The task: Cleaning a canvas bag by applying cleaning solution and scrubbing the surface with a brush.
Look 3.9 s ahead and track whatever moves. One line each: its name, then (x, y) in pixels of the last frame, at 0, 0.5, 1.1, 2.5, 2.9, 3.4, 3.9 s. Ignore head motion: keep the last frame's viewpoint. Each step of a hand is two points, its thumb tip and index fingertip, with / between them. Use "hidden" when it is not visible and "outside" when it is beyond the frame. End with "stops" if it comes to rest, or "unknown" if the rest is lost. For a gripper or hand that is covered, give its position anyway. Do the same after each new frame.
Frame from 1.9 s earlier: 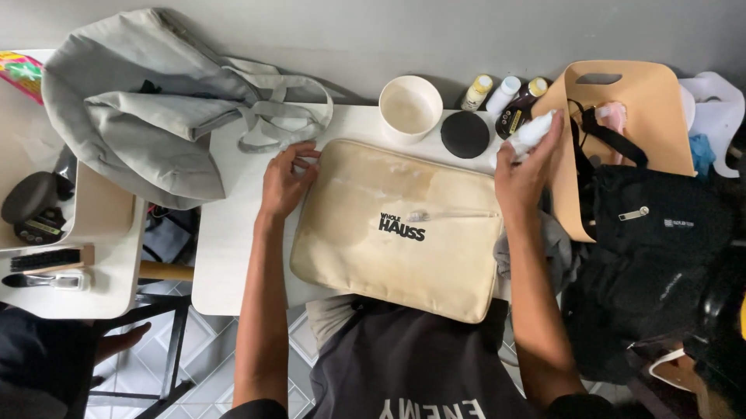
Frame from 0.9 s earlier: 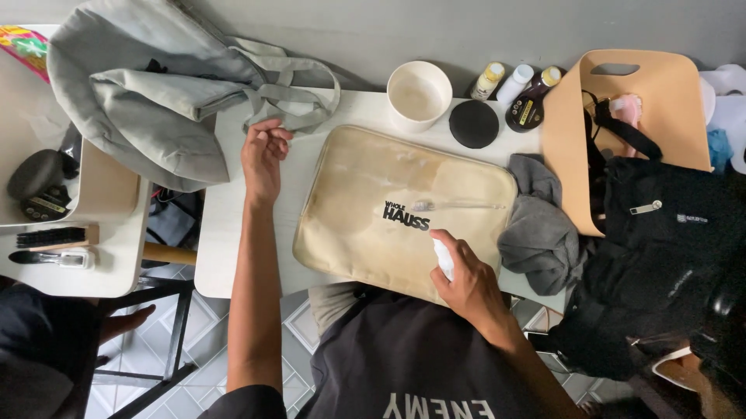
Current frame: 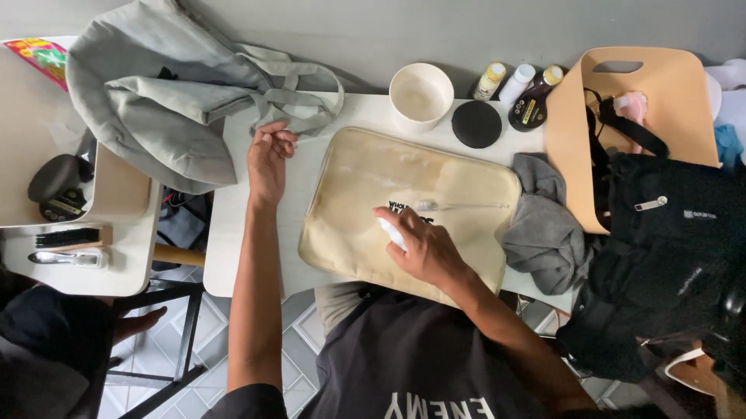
small white spray bottle: (394, 233) (452, 259) (451, 219) (541, 123) stops
clear toothbrush: (459, 206) (459, 206) (459, 206) (454, 183) (446, 74) (437, 81) (425, 204)
left hand: (267, 136)/(280, 123) (265, 136)/(286, 126) (264, 137)/(284, 124) (320, 165)/(322, 159) (326, 166)/(328, 156) (291, 152)/(290, 145) (302, 124)/(308, 125)
right hand: (394, 240)/(375, 209) (454, 265)/(431, 235) (453, 227)/(431, 194) (461, 214)/(468, 212) (458, 108)/(458, 103) (461, 121)/(465, 121) (441, 225)/(437, 218)

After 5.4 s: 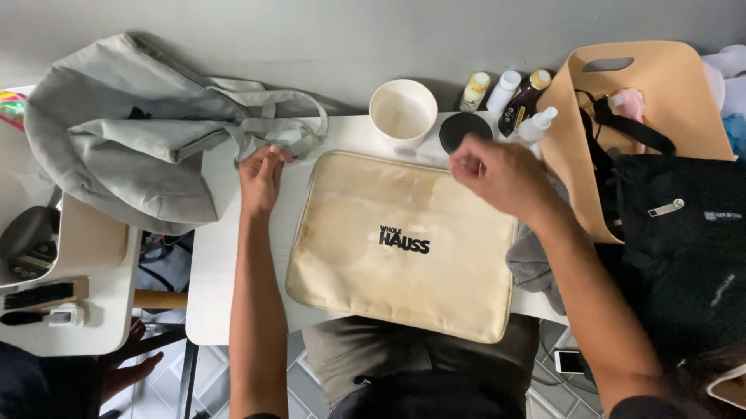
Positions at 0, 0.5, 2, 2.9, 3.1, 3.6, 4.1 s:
clear toothbrush: (455, 163) (435, 128) (526, 200) (407, 251) (413, 200) (396, 235) (379, 204)
dark grey cloth: (532, 258) (532, 258) (570, 281) (247, 167) (254, 173) stops
left hand: (275, 149)/(288, 159) (274, 150)/(282, 150) (549, 249)/(545, 243) (299, 178)/(265, 160) (296, 154)/(268, 154) (264, 150)/(251, 140) (284, 152)/(277, 157)
right hand: (453, 173)/(463, 165) (444, 132)/(444, 131) (542, 218)/(538, 207) (414, 251)/(405, 251) (418, 207)/(410, 200) (403, 236)/(406, 232) (379, 203)/(390, 209)

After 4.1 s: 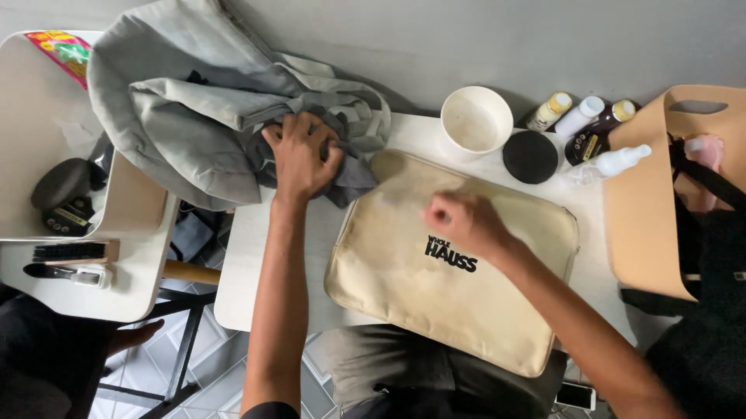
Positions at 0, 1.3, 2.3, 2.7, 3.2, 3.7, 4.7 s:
clear toothbrush: (429, 212) (498, 138) (561, 244) (485, 201) (436, 235) (444, 225) (414, 255)
dark grey cloth: (315, 157) (298, 159) stops
left hand: (339, 143)/(330, 146) (368, 159)/(373, 155) (404, 160)/(402, 143) (399, 181)/(398, 149) (400, 214)/(400, 165) (396, 210)/(399, 162) (390, 214)/(400, 161)
right hand: (429, 211)/(440, 219) (508, 139)/(506, 140) (569, 260)/(561, 249) (490, 216)/(491, 210) (445, 246)/(456, 256) (449, 236)/(454, 242) (423, 270)/(428, 274)

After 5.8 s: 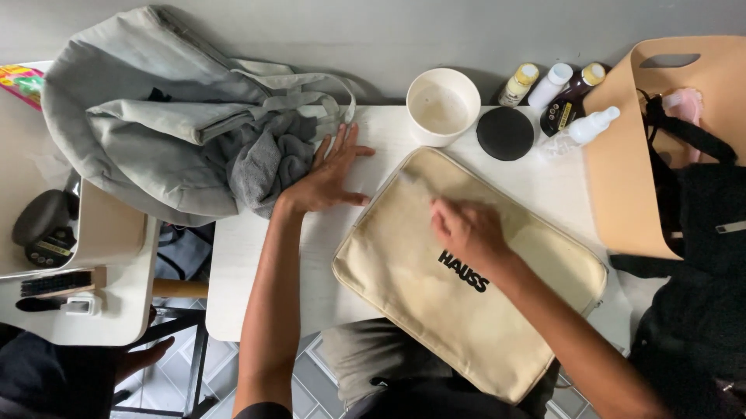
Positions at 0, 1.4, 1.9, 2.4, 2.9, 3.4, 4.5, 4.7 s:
clear toothbrush: (432, 199) (399, 243) (408, 233) (450, 187) (448, 186) (422, 225) (462, 119) (474, 140)
left hand: (375, 204)/(370, 135) (370, 205)/(373, 149) (373, 206)/(374, 150) (372, 206)/(373, 145) (370, 204)/(373, 151) (369, 204)/(372, 152) (340, 138)/(352, 142) (341, 139)/(353, 145)
right hand: (437, 208)/(441, 218) (406, 258)/(411, 259) (415, 247)/(415, 245) (454, 199)/(461, 202) (456, 196)/(461, 207) (434, 233)/(441, 238) (474, 117)/(469, 124) (488, 151)/(482, 138)

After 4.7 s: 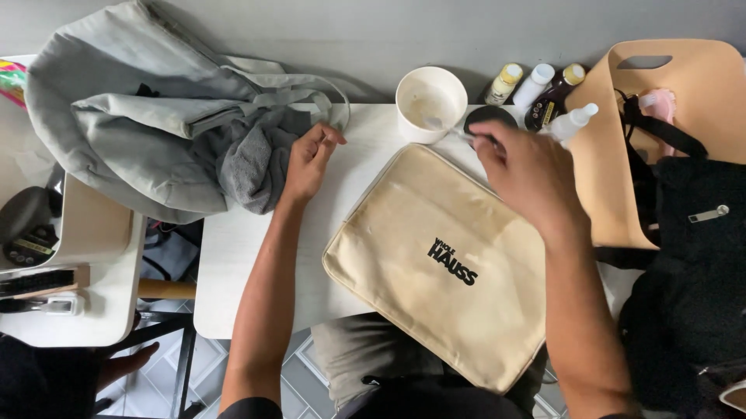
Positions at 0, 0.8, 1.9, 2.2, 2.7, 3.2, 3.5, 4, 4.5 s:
clear toothbrush: (465, 136) (414, 242) (431, 208) (447, 213) (404, 246) (421, 208) (425, 201) (406, 264) (441, 216)
right hand: (479, 146)/(473, 135) (427, 257)/(428, 259) (442, 218)/(443, 220) (455, 226)/(458, 230) (415, 256)/(422, 263) (430, 220)/(434, 226) (431, 212)/(433, 217) (420, 276)/(417, 279) (446, 226)/(449, 231)

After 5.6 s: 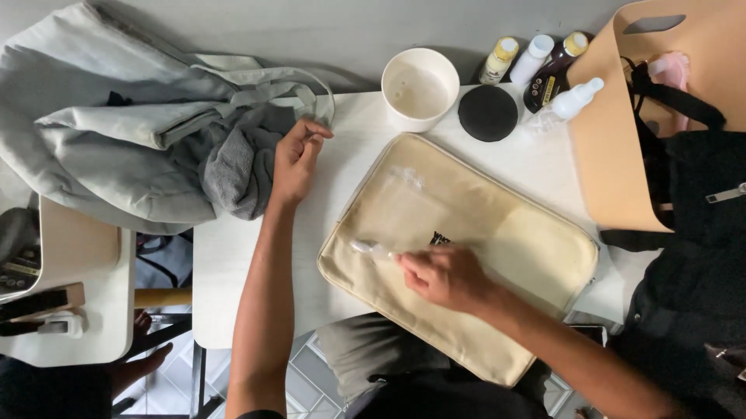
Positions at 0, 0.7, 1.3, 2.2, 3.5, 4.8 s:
clear toothbrush: (394, 256) (383, 256) (380, 255) (395, 207) (393, 226) (454, 101)
right hand: (408, 266)/(416, 273) (396, 267)/(403, 275) (392, 265)/(387, 265) (406, 214)/(405, 218) (406, 239)/(406, 242) (461, 110)/(458, 116)

